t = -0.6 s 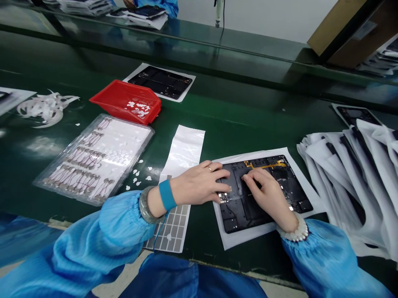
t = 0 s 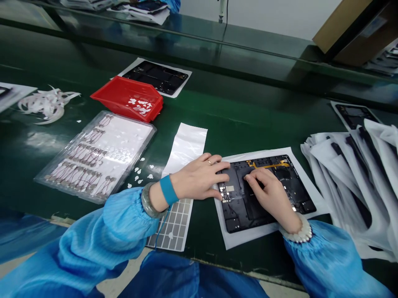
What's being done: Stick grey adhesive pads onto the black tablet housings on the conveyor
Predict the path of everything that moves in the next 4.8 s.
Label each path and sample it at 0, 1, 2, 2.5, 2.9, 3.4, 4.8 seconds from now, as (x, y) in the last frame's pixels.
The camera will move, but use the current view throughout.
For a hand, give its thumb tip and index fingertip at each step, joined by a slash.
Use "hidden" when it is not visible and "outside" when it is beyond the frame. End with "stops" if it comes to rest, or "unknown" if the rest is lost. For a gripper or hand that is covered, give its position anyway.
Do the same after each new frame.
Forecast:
small round wired component: hidden hidden hidden (79, 191) (76, 179) (95, 182) (293, 212)
left hand: (223, 199)/(227, 184) (223, 197)/(230, 189) (106, 181)/(110, 183) (75, 171)/(85, 174) (82, 200)/(94, 194) (88, 188)/(97, 178) (229, 221)/(234, 217)
right hand: (247, 177)/(248, 184) (247, 177)/(247, 184) (236, 188)/(239, 183) (102, 183)/(103, 195) (69, 188)/(87, 192) (91, 183)/(103, 192) (298, 208)/(295, 214)

